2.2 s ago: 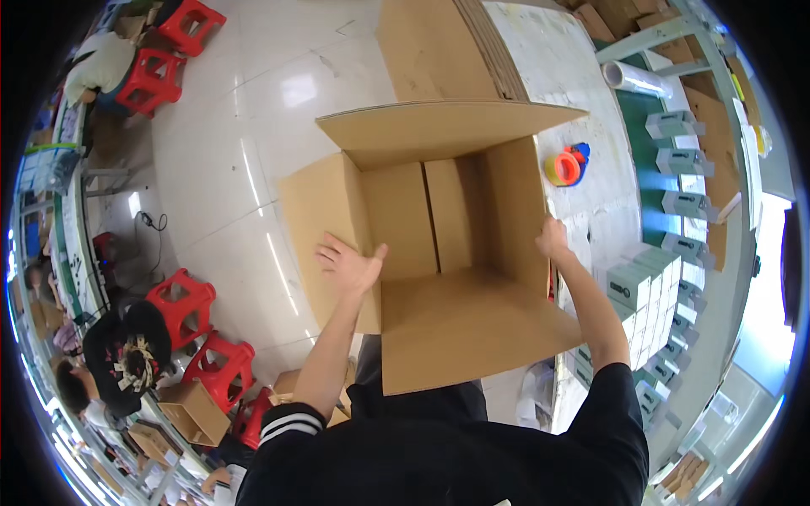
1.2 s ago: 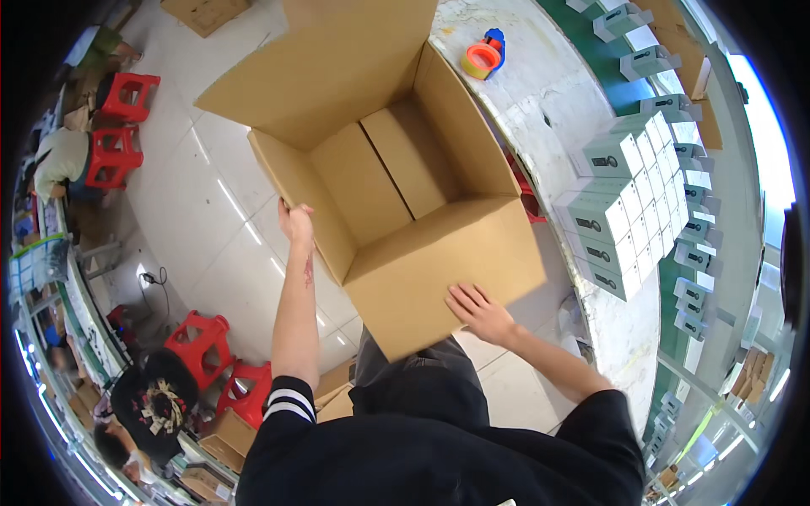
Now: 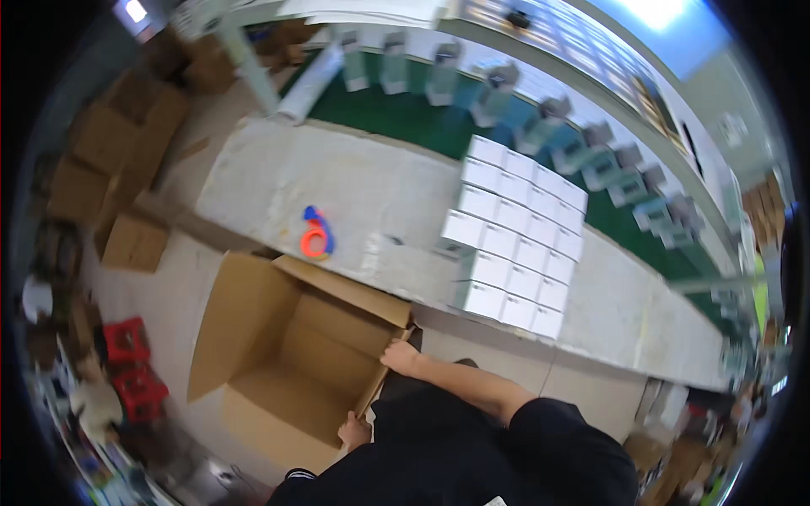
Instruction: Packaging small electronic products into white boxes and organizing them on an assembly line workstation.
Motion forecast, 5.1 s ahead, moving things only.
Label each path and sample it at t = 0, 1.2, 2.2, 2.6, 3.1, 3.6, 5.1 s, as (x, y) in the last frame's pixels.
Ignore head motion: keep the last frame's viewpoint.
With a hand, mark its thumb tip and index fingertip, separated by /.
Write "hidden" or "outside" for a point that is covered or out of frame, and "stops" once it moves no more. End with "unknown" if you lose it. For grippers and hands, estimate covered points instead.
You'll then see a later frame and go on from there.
large open cardboard carton: (310, 354) (335, 307) stops
mint and white product box: (354, 66) (354, 66) (354, 66) (354, 66) hidden hidden (402, 160)
left hand: (362, 416)/(356, 417) (428, 191)/(438, 200) (439, 171)/(456, 179) (397, 119)/(388, 113) (413, 74)/(405, 63) (383, 80)/(377, 70) (403, 200)/(402, 188)
right hand: (389, 364)/(392, 360) (558, 241)/(535, 238) (573, 225)/(553, 220) (596, 245)/(592, 246) (578, 263)/(583, 261) (572, 256)/(574, 254) (566, 245)/(569, 244)

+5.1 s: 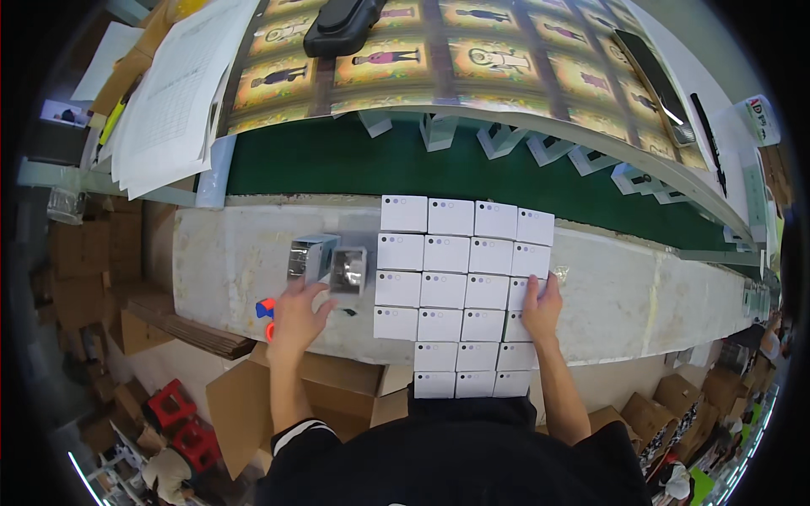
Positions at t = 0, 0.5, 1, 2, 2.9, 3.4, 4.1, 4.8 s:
mint and white product box: hidden hidden hidden (290, 175) (289, 212) stops
mint and white product box: (376, 123) hidden hidden (344, 190) (353, 224) stops
mint and white product box: (548, 148) (548, 148) (548, 148) (548, 148) (523, 136) (574, 192) (584, 251) (584, 251)
left hand: (327, 301)/(322, 288) (350, 107)/(341, 84) (392, 97)/(382, 74) (319, 179)/(318, 177) (371, 337)/(366, 328) (423, 355)/(415, 334) (388, 80)/(378, 60) (485, 86)/(486, 75)
right hand: (533, 279)/(540, 271) (533, 282)/(541, 274) (530, 283)/(540, 275) (531, 275)/(538, 269) (499, 137)/(503, 128) (582, 213)/(586, 212) (510, 292)/(534, 268) (488, 300)/(509, 279)

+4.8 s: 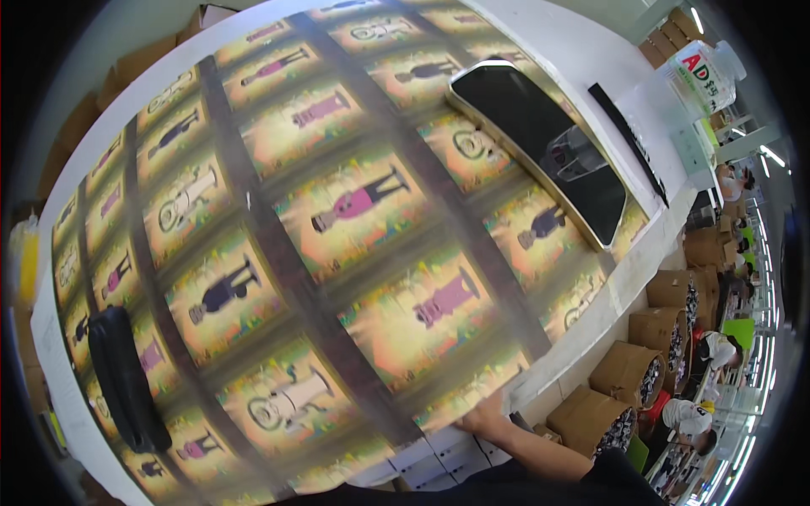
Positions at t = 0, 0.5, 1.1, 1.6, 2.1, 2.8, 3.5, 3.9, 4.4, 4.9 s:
mint and white product box: hidden hidden (475, 378) (608, 410) (601, 419) (596, 425) (614, 397) (608, 342) (598, 244) (608, 242)
mint and white product box: (514, 322) (514, 322) (514, 322) (514, 322) (514, 322) (514, 322) (514, 322) (514, 322) (504, 318) (587, 337)
left hand: (327, 184)/(324, 164) (287, 269)/(282, 239) (487, 409)/(473, 399) (620, 405)/(596, 378) (601, 408)/(591, 397) (586, 402)/(587, 394) (595, 381)/(595, 369) (533, 363)/(506, 347) (505, 326)/(484, 299) (589, 346)/(561, 321)
right hand: (445, 397)/(454, 370) (448, 390)/(460, 360) (515, 429)/(534, 381) (613, 392)/(606, 357) (602, 397)/(599, 384) (599, 397)/(595, 389) (612, 366)/(606, 367) (615, 334)/(603, 307) (607, 253)/(607, 226) (575, 351)/(581, 319)

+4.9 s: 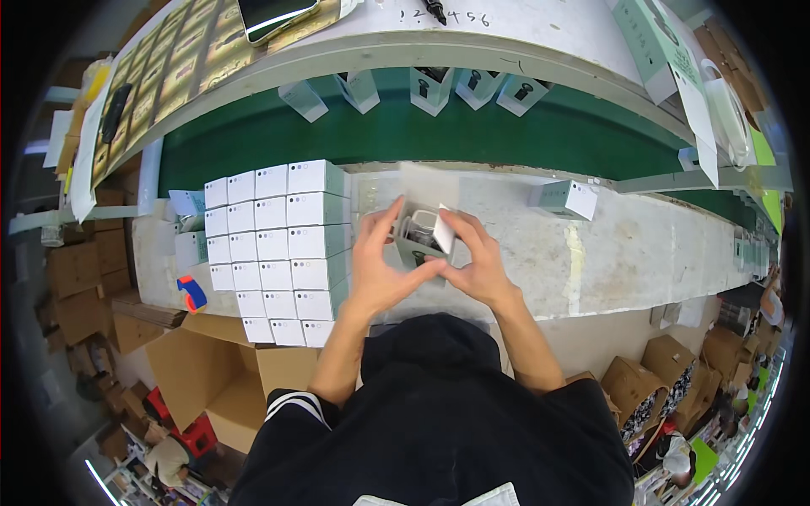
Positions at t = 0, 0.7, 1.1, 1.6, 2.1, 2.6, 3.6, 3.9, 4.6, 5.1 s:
mint and white product box: (423, 237) (429, 338) (431, 347) (433, 345) (494, 280) (558, 236) stops
mint and white product box: (304, 100) (304, 100) (304, 100) (304, 100) (304, 100) (341, 154) (443, 305) (446, 341) (452, 348) (451, 347)
left hand: (435, 259)/(398, 199) (425, 310)/(417, 289) (419, 304)/(423, 289) (420, 302)/(429, 288) (355, 190)/(346, 167) (267, 106)/(261, 103) (424, 281)/(408, 215) (433, 302)/(442, 280) (447, 308)/(449, 294) (444, 294)/(450, 287)
right hand: (428, 263)/(437, 220) (447, 300)/(452, 283) (440, 305)/(440, 293) (450, 303)/(438, 289) (516, 292)/(513, 244) (571, 260)/(575, 226) (462, 288)/(463, 230) (465, 304)/(460, 278) (467, 311)/(462, 293) (465, 296)/(461, 288)

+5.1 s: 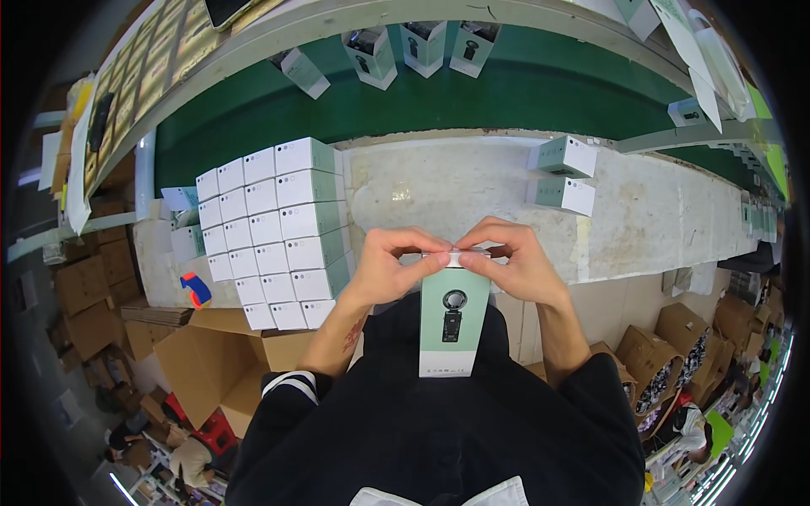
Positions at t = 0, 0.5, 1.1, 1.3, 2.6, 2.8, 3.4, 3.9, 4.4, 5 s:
mint and white product box: (564, 195) (564, 195) (564, 195) (564, 195) (381, 166) (354, 177) (341, 177) stops
mint and white product box: (452, 316) (452, 314) (368, 166) (330, 151) (338, 148) stops
mint and white product box: (302, 72) (302, 72) (302, 72) (302, 72) (302, 72) (302, 72) (302, 72) (313, 66) (324, 60) (451, 234)
left hand: (441, 261)/(447, 253) (444, 264)/(451, 254) (306, 230)/(305, 223) (318, 213)/(309, 199) (332, 169)/(333, 132) (340, 155)/(330, 137) (355, 156)/(341, 140) (269, 84)/(257, 82) (323, 84)/(320, 81) (431, 205)/(410, 139)
right hand: (463, 261)/(459, 253) (473, 268)/(463, 258) (395, 185)/(381, 148) (356, 169)/(343, 139) (372, 186)/(396, 153) (348, 198)/(380, 164) (335, 183)/(367, 152) (408, 172)/(418, 170) (426, 175)/(434, 166) (466, 221)/(482, 158)

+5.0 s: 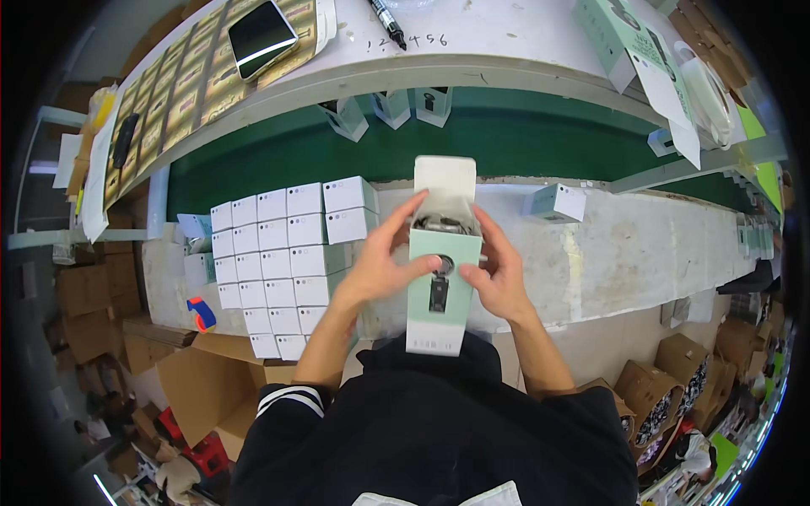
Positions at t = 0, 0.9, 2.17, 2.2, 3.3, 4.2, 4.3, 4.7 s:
mint and white product box: (440, 281) (449, 377) (358, 410) (355, 409) (312, 389) (303, 389) (302, 389) (307, 305)
left hand: (429, 252)/(412, 191) (435, 324)/(430, 314) (376, 351)/(380, 338) (377, 353)/(380, 337) (359, 348)/(344, 327) (351, 345)/(340, 324) (352, 344)/(342, 325) (323, 288)/(315, 274)
right hand: (460, 266)/(477, 208) (455, 317)/(457, 310) (397, 358)/(388, 341) (396, 358)/(387, 340) (375, 346)/(368, 322) (358, 352)/(339, 331) (359, 354)/(341, 329) (371, 307)/(350, 280)

